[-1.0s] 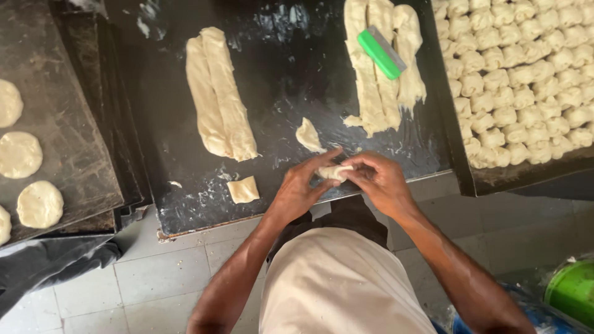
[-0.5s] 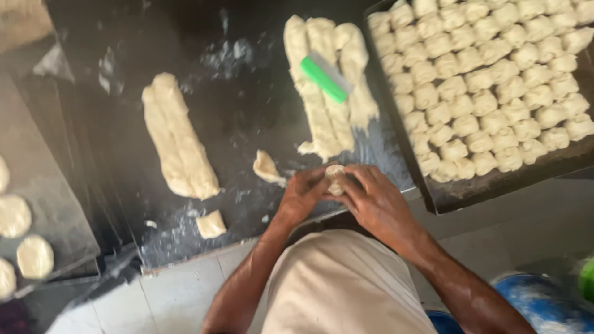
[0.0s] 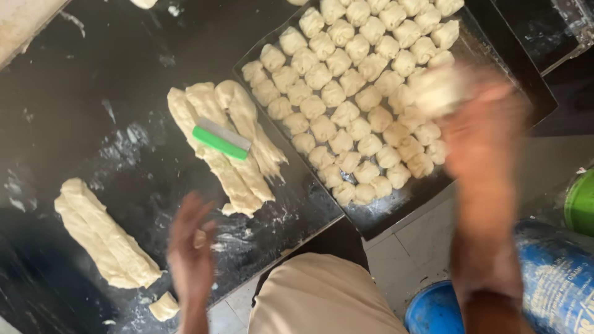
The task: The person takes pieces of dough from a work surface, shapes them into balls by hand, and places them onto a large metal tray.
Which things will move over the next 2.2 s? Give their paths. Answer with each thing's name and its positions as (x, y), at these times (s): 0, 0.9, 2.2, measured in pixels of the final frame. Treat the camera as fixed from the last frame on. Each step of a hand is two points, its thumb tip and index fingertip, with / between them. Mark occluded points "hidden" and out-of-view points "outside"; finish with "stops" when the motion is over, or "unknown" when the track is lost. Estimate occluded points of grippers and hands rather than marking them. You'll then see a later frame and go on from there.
square-cut dough piece: (164, 307) (155, 330) (188, 316)
left hand: (213, 228)/(206, 211) (158, 325)/(154, 314) (193, 310)/(201, 280)
right hand: (452, 100)/(445, 94) (226, 217)/(215, 214) (198, 332)/(182, 329)

